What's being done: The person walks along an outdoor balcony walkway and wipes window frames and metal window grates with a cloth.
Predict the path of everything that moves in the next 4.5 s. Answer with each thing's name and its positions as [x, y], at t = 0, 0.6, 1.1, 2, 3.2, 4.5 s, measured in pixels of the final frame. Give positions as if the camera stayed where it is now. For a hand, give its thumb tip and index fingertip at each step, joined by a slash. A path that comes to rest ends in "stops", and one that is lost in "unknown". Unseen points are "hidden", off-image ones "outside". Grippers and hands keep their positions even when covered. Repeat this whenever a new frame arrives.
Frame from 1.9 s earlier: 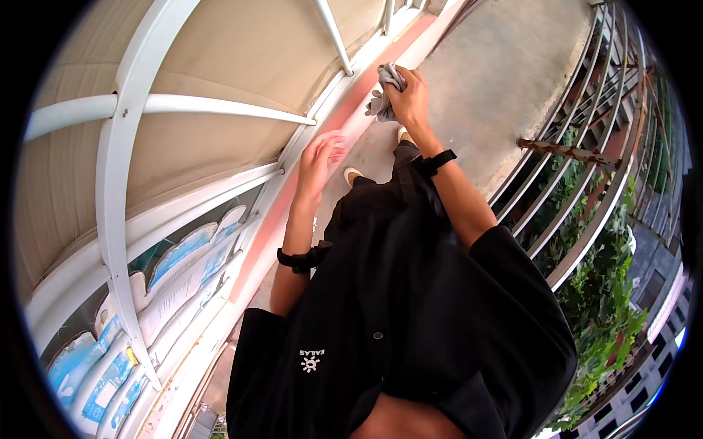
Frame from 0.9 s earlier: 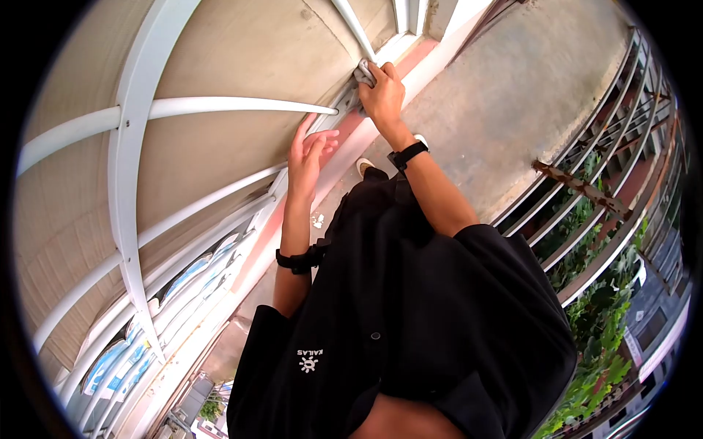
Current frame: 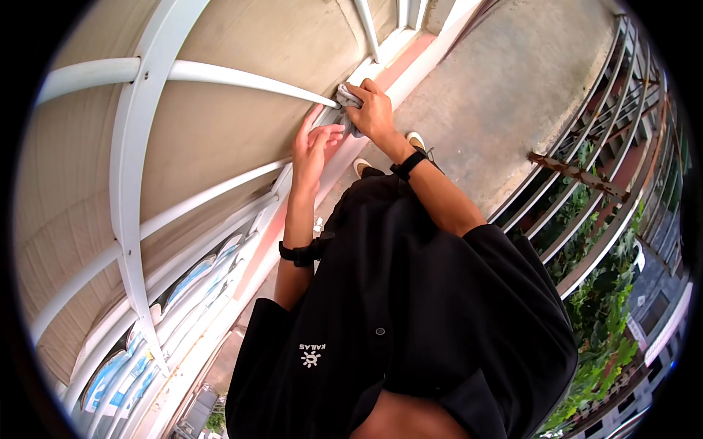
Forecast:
gray cleaning cloth: [349, 104] [358, 114] [378, 124] [383, 130] [377, 125] [413, 91]
left hand: [333, 126]/[327, 106] [334, 127]/[327, 106] [327, 128]/[330, 112] [391, 150]/[370, 114] [367, 121]/[367, 117] [407, 91]/[405, 77]
right hand: [356, 105]/[350, 85] [357, 104]/[340, 91] [375, 114]/[364, 104] [392, 111]/[376, 104] [397, 130]/[388, 105] [437, 68]/[419, 59]

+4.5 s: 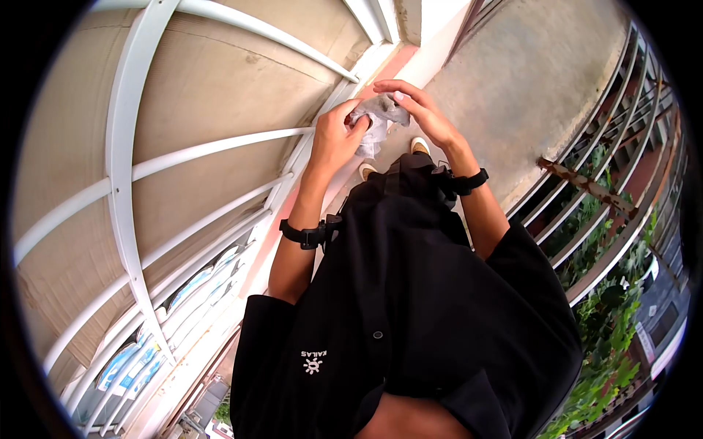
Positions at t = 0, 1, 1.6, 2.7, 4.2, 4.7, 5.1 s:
gray cleaning cloth: [376, 119] [370, 141] [378, 130] [377, 58] [378, 57] [370, 65] [364, 70]
left hand: [370, 119]/[369, 104] [364, 122]/[369, 120] [369, 117]/[371, 109] [348, 97]/[339, 77] [358, 103]/[342, 80] stops
right hand: [397, 94]/[383, 83] [391, 130]/[376, 122] [373, 124]/[377, 111] [375, 53]/[388, 51] [371, 50]/[384, 48] [361, 60]/[378, 56] [355, 72]/[366, 60]

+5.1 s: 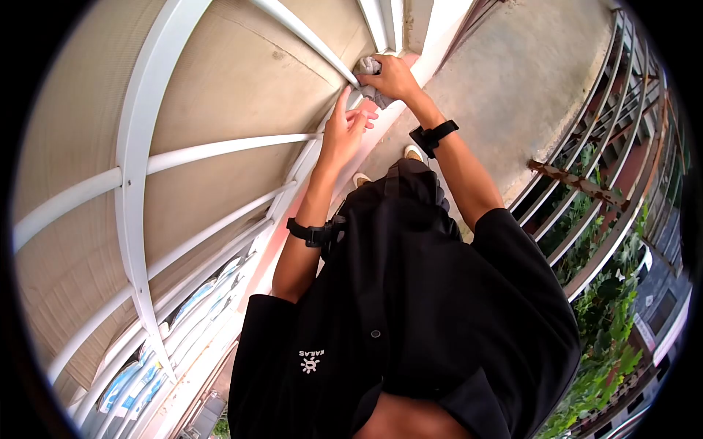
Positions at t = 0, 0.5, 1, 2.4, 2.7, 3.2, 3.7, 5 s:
gray cleaning cloth: [371, 77] [374, 65] [371, 79] [396, 104] [386, 124] [395, 129] [389, 136] [399, 127]
left hand: [368, 111]/[352, 87] [364, 124]/[352, 102] [369, 130]/[359, 110] [377, 131]/[366, 110] [387, 129]/[376, 109] [385, 134]/[374, 116] [384, 128]/[382, 122] [412, 158]/[411, 124]
right hand: [363, 78]/[373, 67] [380, 67]/[389, 59] [368, 80]/[374, 72] [400, 103]/[395, 96] [397, 142]/[384, 114] [397, 133]/[395, 115] [393, 127]/[394, 113] [403, 128]/[398, 117]

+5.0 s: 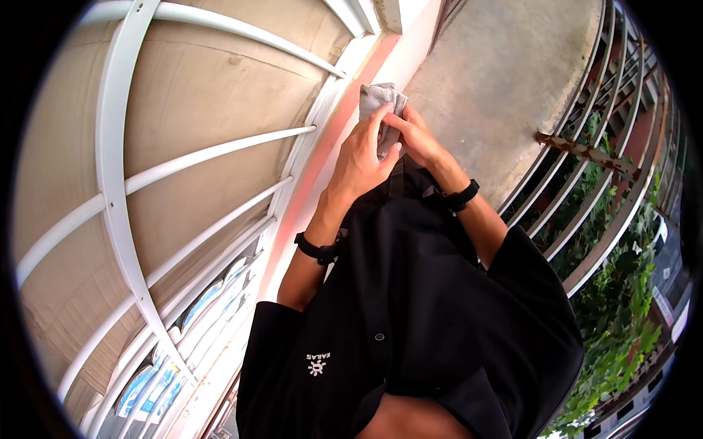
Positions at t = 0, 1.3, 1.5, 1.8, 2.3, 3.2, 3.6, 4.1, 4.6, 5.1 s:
gray cleaning cloth: [380, 110] [379, 122] [378, 109] [380, 45] [366, 43] [348, 65] [365, 61] [360, 87] [362, 122] [366, 133]
left hand: [397, 140]/[390, 105] [368, 117]/[369, 105] [367, 111]/[368, 94] [356, 105]/[351, 89] [343, 93]/[327, 70] [339, 97]/[327, 72] [336, 117]/[332, 98] [336, 128]/[338, 112] [356, 128]/[352, 107] [355, 130]/[355, 115]
right hand: [385, 111]/[381, 100] [391, 119]/[384, 104] [380, 110]/[379, 96] [376, 45]/[391, 42] [367, 46]/[377, 41] [356, 68]/[350, 56] [361, 67]/[371, 57] [364, 91]/[365, 80] [372, 100]/[361, 99] [374, 122]/[376, 110]

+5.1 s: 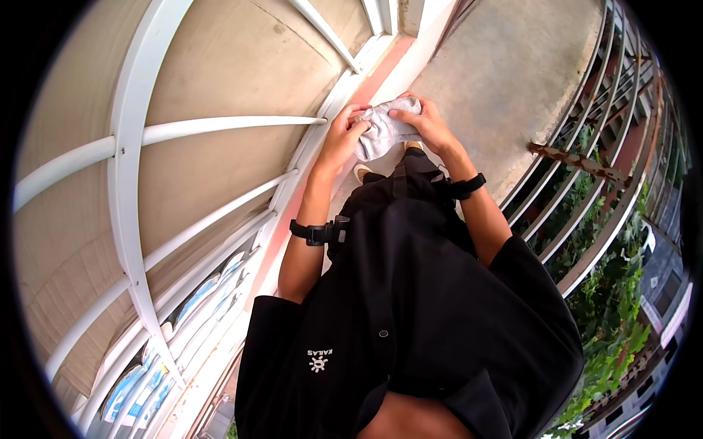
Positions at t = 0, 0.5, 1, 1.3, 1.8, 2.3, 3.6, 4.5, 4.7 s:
gray cleaning cloth: [383, 126] [395, 83] [375, 56] [370, 58] [375, 62] [373, 56] [365, 68] [367, 58] [380, 44]
left hand: [373, 123]/[373, 109] [371, 99]/[368, 91] [366, 105]/[372, 99] [369, 108]/[377, 103] [355, 124]/[361, 119] [350, 116]/[349, 103] [371, 90]/[351, 63] stops
right hand: [394, 116]/[394, 104] [390, 83]/[402, 69] [365, 64]/[388, 49] [365, 67]/[387, 49] [369, 65]/[393, 49] [369, 62]/[391, 45] [363, 65]/[385, 56] [372, 64]/[387, 53] [384, 50]/[403, 44]

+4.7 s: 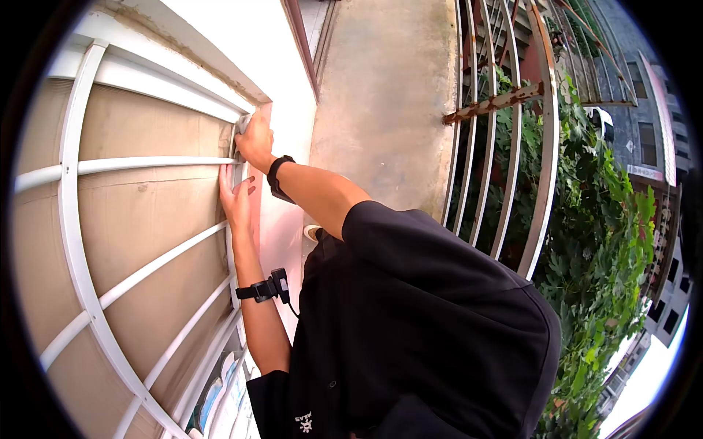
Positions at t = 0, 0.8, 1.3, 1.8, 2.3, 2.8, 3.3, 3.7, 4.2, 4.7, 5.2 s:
gray cleaning cloth: [242, 132] [263, 146] [246, 127] [240, 136] [247, 147] [246, 146] [266, 175] [264, 190] [243, 175] [245, 203] [238, 188]
left hand: [249, 180]/[228, 162] [248, 178]/[227, 162] [249, 175]/[228, 158] [250, 179]/[228, 162] [254, 185]/[243, 168] [259, 224]/[265, 215] [259, 213]/[261, 204] [267, 197]/[256, 190] [247, 219]/[246, 209] [246, 232]/[250, 223] [248, 239]/[253, 231]
right hand: [247, 135]/[259, 119] [258, 151]/[267, 141] [248, 123]/[265, 110] [242, 131]/[254, 118] [247, 157]/[256, 151] [239, 150]/[251, 132] [259, 179]/[262, 168] [259, 192]/[259, 178] [238, 177]/[253, 161] [244, 207]/[250, 188] [236, 191]/[247, 173]

